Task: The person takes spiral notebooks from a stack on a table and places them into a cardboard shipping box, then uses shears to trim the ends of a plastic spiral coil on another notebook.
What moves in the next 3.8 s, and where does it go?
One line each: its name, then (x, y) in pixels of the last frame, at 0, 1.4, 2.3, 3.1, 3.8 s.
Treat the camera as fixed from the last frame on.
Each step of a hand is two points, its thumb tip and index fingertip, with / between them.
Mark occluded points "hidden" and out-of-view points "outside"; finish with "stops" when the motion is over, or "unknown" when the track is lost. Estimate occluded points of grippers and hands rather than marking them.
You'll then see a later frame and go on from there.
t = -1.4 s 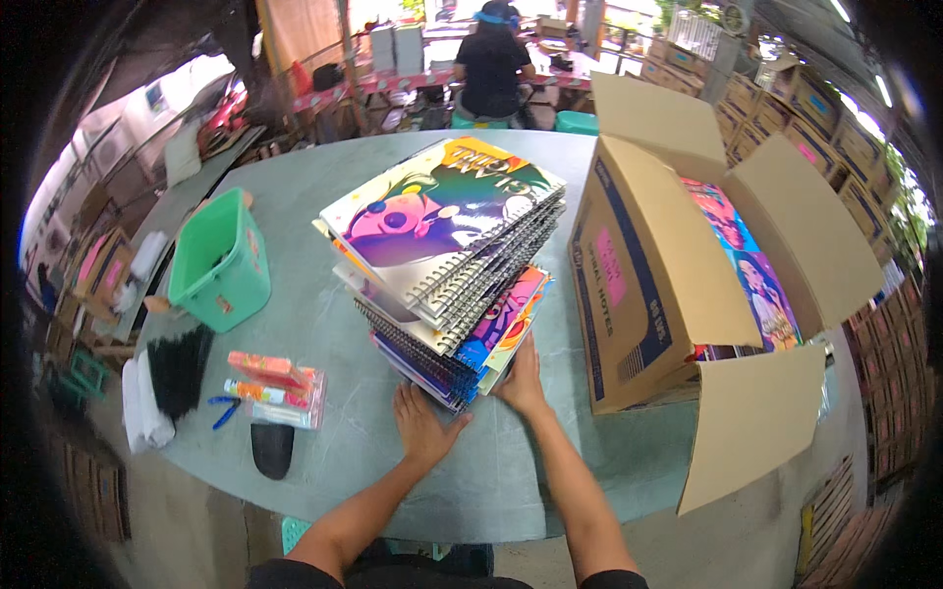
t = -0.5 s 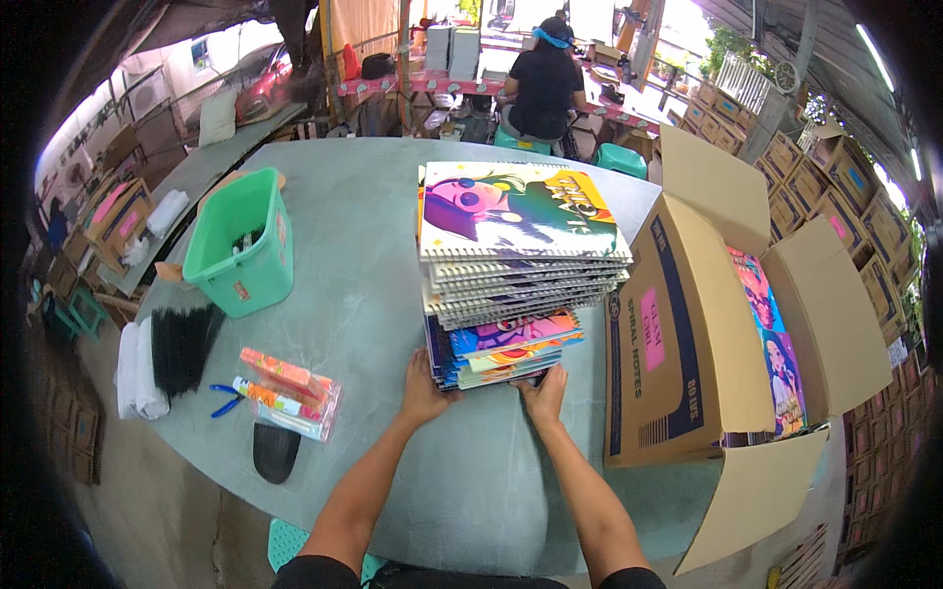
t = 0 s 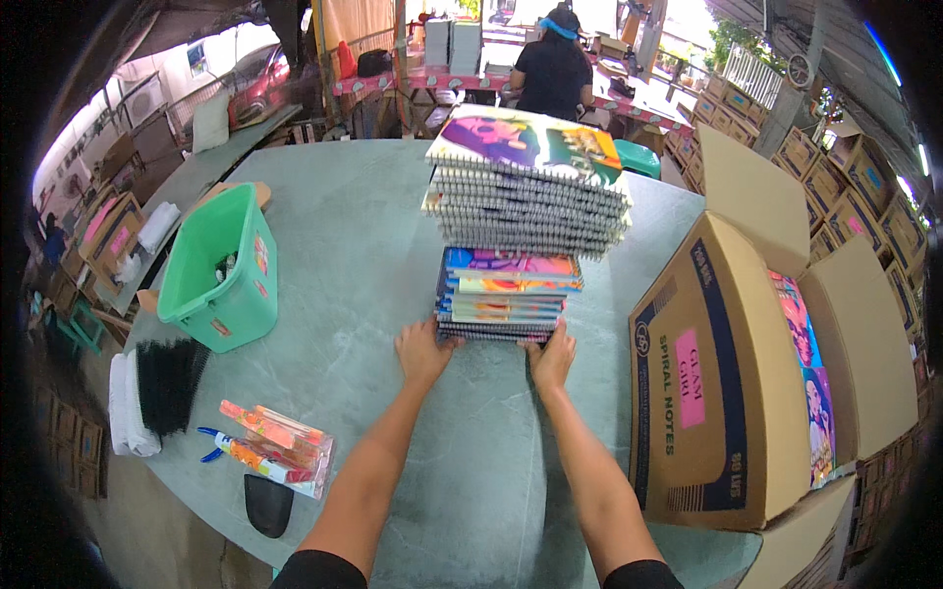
tall stack of spiral notebooks: (519, 228) (547, 176) stops
cardboard shipping box: (751, 375) (751, 375) (751, 375) (752, 407) (744, 403)
left hand: (459, 342)/(435, 317) (492, 442)/(470, 403) (524, 315)/(487, 287) (803, 482)/(795, 467) (739, 408)/(728, 399)
right hand: (522, 345)/(561, 316) (505, 554)/(524, 520) (544, 585)/(551, 564) (818, 500)/(827, 479) (818, 527)/(817, 502)

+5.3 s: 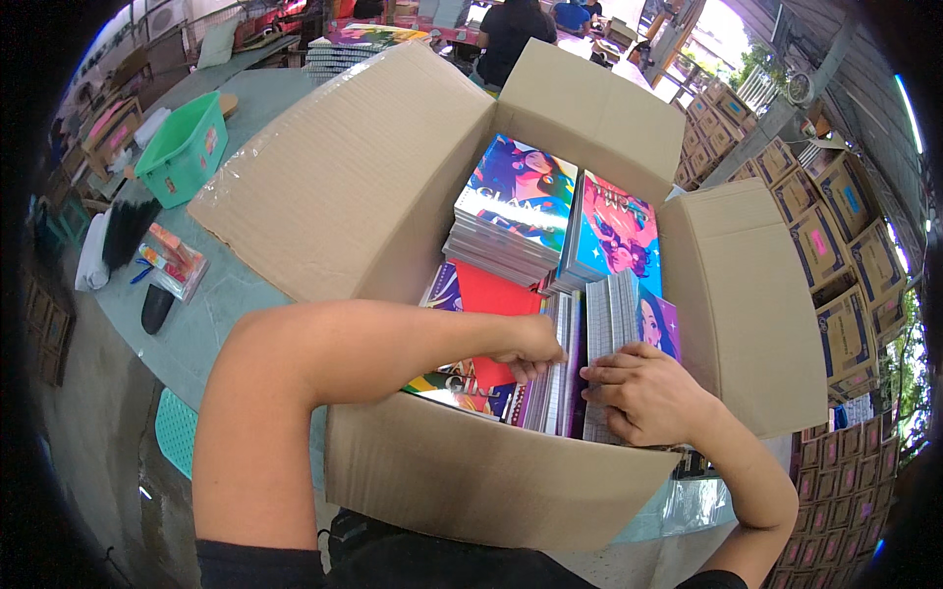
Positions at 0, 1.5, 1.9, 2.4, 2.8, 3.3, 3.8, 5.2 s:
cardboard shipping box: (538, 302) (530, 292) (530, 276) (516, 259) (537, 309) (541, 302) (535, 312) (537, 287)
bundle of purple-cover notebooks: (626, 346) (151, 111) (216, 178) (200, 210) stops
bundle of purple-cover notebooks: (557, 368) (557, 368) (557, 368) (557, 368) (557, 368) (573, 359) (577, 367) (198, 358)
left hand: (565, 356)/(550, 365) (123, 131)/(155, 109) (216, 181)/(226, 182) (205, 211)/(209, 210) (339, 205)/(382, 147) (562, 314)/(537, 338) (562, 298)/(550, 333) (152, 363)/(192, 334)
right hand: (612, 415)/(596, 394) (591, 405)/(595, 406) (625, 425)/(619, 446) (612, 407)/(610, 429) (551, 449)/(565, 444) (661, 435)/(645, 409) (662, 439)/(630, 408) (285, 328)/(252, 323)

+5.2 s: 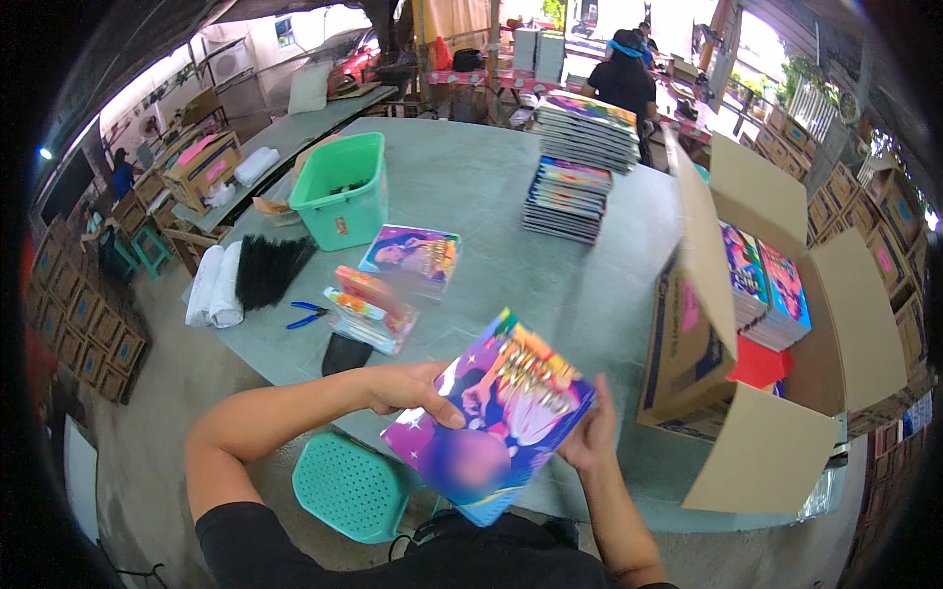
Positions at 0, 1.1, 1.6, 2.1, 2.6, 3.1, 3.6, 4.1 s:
bundle of purple-cover notebooks: (489, 415) (410, 245) (405, 233) stops
bundle of blue-cover notebooks: (743, 265) (743, 265) (743, 265) (731, 254) (732, 256) (744, 245) (744, 250) (768, 238)
left hand: (463, 427)/(487, 391) (372, 249)/(360, 235) (511, 252)/(522, 236) (615, 242)/(613, 230) (712, 307)/(711, 295) (731, 222)/(737, 236) (722, 199)/(730, 230) (760, 198)/(752, 204)
right hand: (599, 376)/(545, 375) (444, 292)/(467, 318) (778, 365)/(775, 360) (707, 302)/(698, 281) (708, 294)/(700, 279) (745, 253)/(751, 202) (745, 262)/(751, 203) (820, 305)/(814, 289)

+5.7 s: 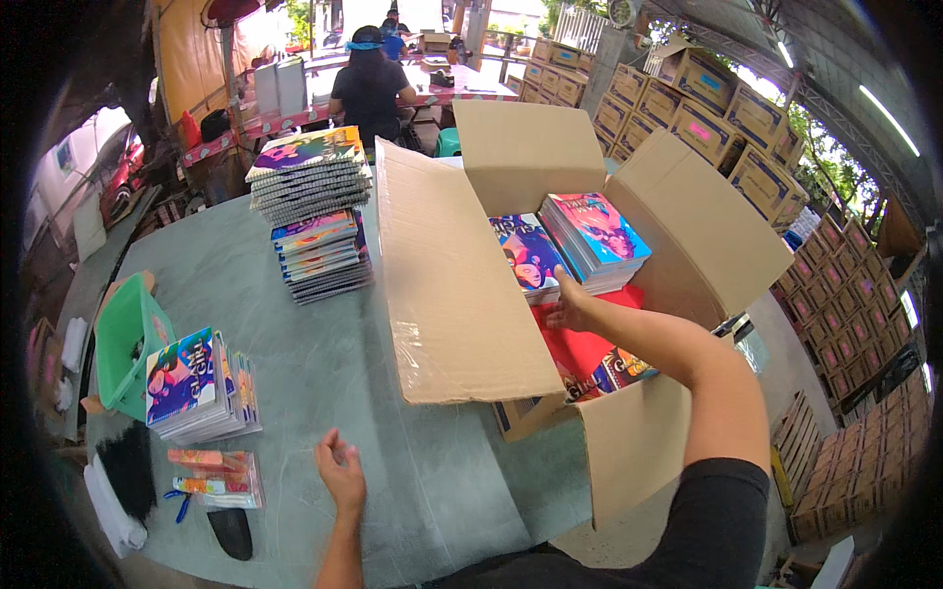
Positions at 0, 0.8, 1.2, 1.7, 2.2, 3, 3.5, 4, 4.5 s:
bundle of blue-cover notebooks: (528, 255) (520, 248) (516, 249) (514, 245) (541, 241) (280, 362) (265, 510) (163, 363) (156, 375)
left hand: (349, 452)/(331, 431) (329, 447)/(332, 444) (325, 450)/(331, 447) (325, 449)/(331, 445) (339, 447)/(344, 442) (160, 338)/(213, 342) (215, 524)/(238, 497) (152, 370)/(155, 366) (129, 396)/(125, 376)
right hand: (555, 263)/(559, 291) (549, 245)/(544, 263) (531, 250)/(531, 264) (528, 247)/(525, 256) (526, 246)/(523, 253) (353, 344)/(337, 320) (226, 430)/(230, 420) (695, 349)/(688, 280) (696, 378)/(698, 322)

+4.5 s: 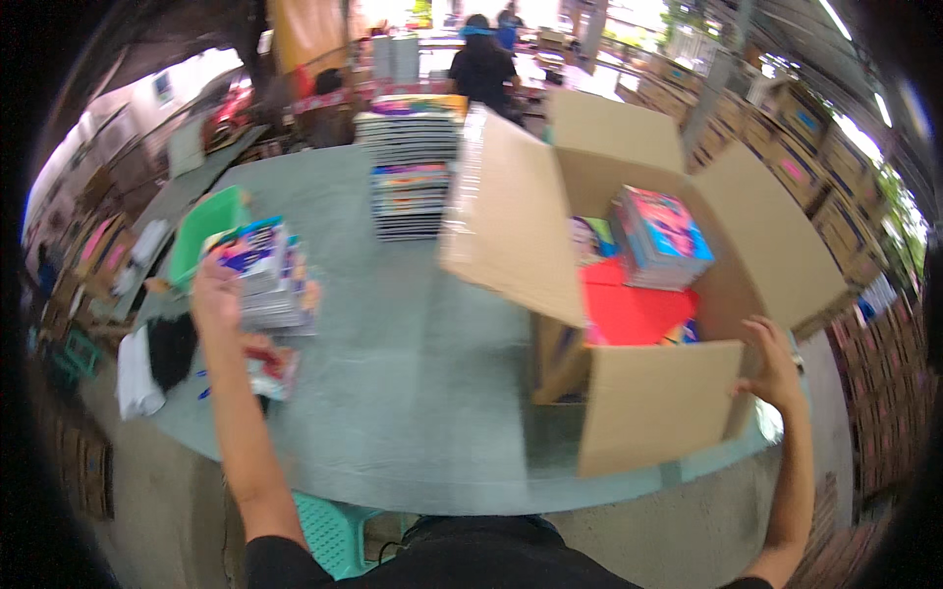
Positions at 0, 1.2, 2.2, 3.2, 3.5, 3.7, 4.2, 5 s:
bundle of pink-and-cyan notebooks: (666, 228) (684, 232) (691, 229) (689, 229) (665, 229) (694, 223) (681, 232) (679, 229)
left hand: (228, 250)/(229, 237) (670, 227)/(656, 240) (684, 223)/(666, 230) (666, 215)/(664, 240) (628, 234)/(637, 245) (642, 248)/(650, 246) (640, 246)/(643, 250) (632, 261)/(624, 264)
right hand: (739, 397)/(753, 336) (761, 407)/(782, 366) (750, 343)/(749, 333) (750, 352)/(749, 347) (768, 310)/(771, 292) (701, 257)/(697, 239) (664, 280)/(654, 260) (670, 283)/(652, 262)

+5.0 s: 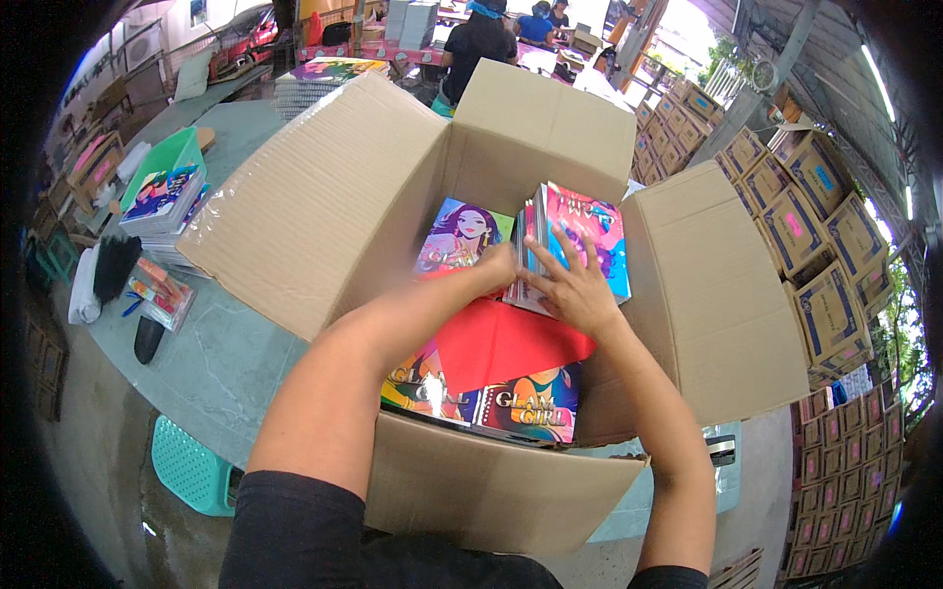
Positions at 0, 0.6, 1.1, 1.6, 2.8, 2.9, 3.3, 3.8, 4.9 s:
cardboard shipping box: (513, 317) (513, 317) (513, 317) (513, 317) (529, 298) (498, 295) (492, 313) (519, 313) (521, 302)
bundle of pink-and-cyan notebooks: (584, 240) (583, 240) (577, 226) (585, 236) (168, 178) (136, 182) (161, 177) stops
bundle of pink-and-cyan notebooks: hidden hidden (546, 276) (546, 276) (546, 276) (546, 276) (546, 276) (557, 263) (561, 264)
left hand: (522, 266)/(513, 267) (525, 264)/(512, 273) (544, 204)/(568, 254) (576, 219)/(567, 225) (166, 169)/(180, 174) (162, 172)/(172, 169) (420, 167)/(435, 122) (542, 253)/(522, 270) (556, 260)/(539, 274)
right hand: (549, 302)/(524, 272) (563, 290)/(552, 270) (577, 276)/(602, 196) (576, 490)/(591, 408) (609, 494)/(637, 452) (603, 496)/(631, 458) (551, 498)/(585, 474) (537, 500)/(565, 486) (535, 498)/(557, 485)

